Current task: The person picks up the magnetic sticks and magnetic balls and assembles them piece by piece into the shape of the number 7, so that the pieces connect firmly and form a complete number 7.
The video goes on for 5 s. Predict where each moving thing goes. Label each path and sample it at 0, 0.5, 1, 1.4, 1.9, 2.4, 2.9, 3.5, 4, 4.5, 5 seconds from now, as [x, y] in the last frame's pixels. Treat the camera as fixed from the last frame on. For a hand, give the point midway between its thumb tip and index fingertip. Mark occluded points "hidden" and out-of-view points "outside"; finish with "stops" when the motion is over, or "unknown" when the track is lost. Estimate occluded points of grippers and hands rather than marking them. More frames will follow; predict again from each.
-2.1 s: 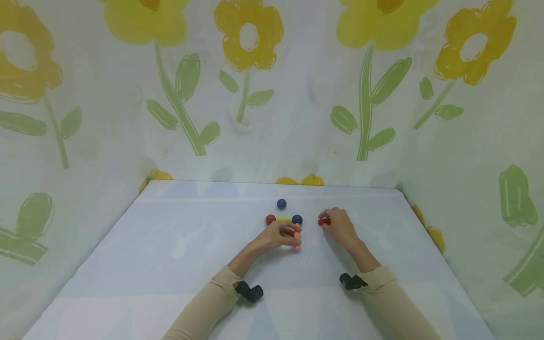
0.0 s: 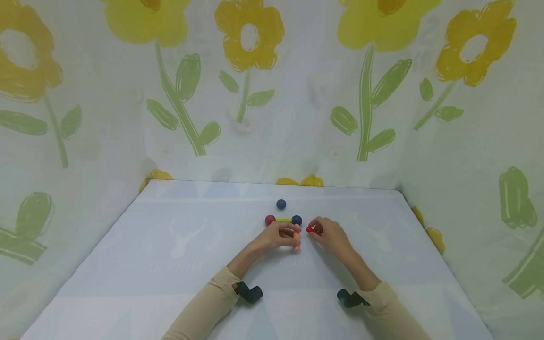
red magnetic stick: [313, 230] [309, 237] [308, 245] [308, 253] [304, 258] [300, 260] [300, 260] [308, 260] [307, 262] [303, 262] [300, 260]
right hand: [309, 232] [303, 240] [301, 247] [301, 251] [299, 256] [294, 258] [295, 259] [301, 254] [307, 260] [300, 262] [298, 260]

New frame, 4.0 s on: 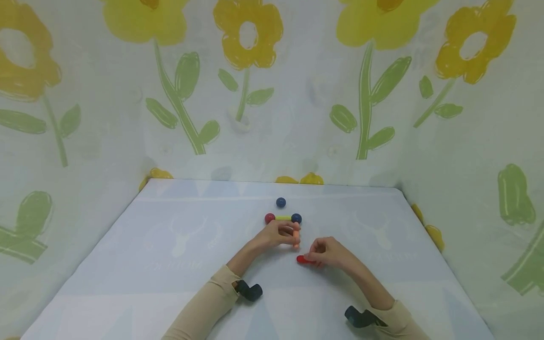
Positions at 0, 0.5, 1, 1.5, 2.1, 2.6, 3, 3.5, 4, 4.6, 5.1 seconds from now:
red magnetic stick: [306, 260] [303, 260] [300, 258] [298, 258] stops
left hand: [297, 236] [297, 236] [296, 237] [296, 237] [297, 237] [297, 235] [297, 234] [297, 235] [291, 232] [278, 210] [276, 203]
right hand: [306, 258] [300, 260] [297, 258] [295, 257] [293, 254] stops

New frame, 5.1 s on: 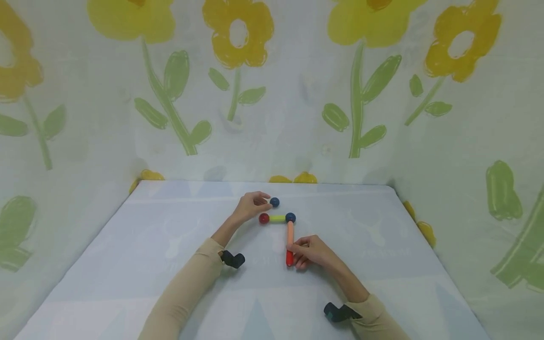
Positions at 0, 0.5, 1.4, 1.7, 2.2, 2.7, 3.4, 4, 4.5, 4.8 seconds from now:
blue magnetic ball: [275, 202] [275, 202] [275, 201] [276, 202] [275, 202] [271, 200] [265, 204] [271, 220] [279, 243] [279, 247]
left hand: [269, 203] [271, 200] [273, 203] [274, 203] [273, 202] [269, 202] [265, 206] [271, 223] [278, 246] [278, 250]

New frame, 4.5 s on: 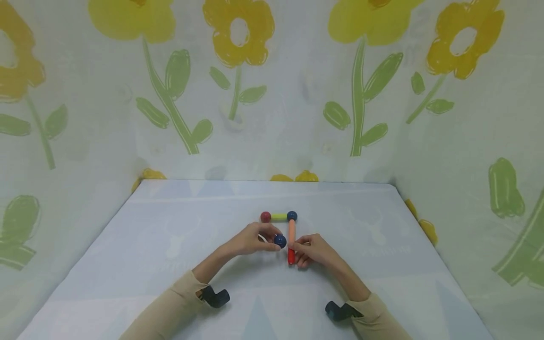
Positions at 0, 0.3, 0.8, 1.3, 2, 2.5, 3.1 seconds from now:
blue magnetic ball: [280, 241] [280, 245] [282, 255] [286, 265] [290, 268] stops
left hand: [279, 244] [279, 248] [282, 259] [285, 267] [289, 272] stops

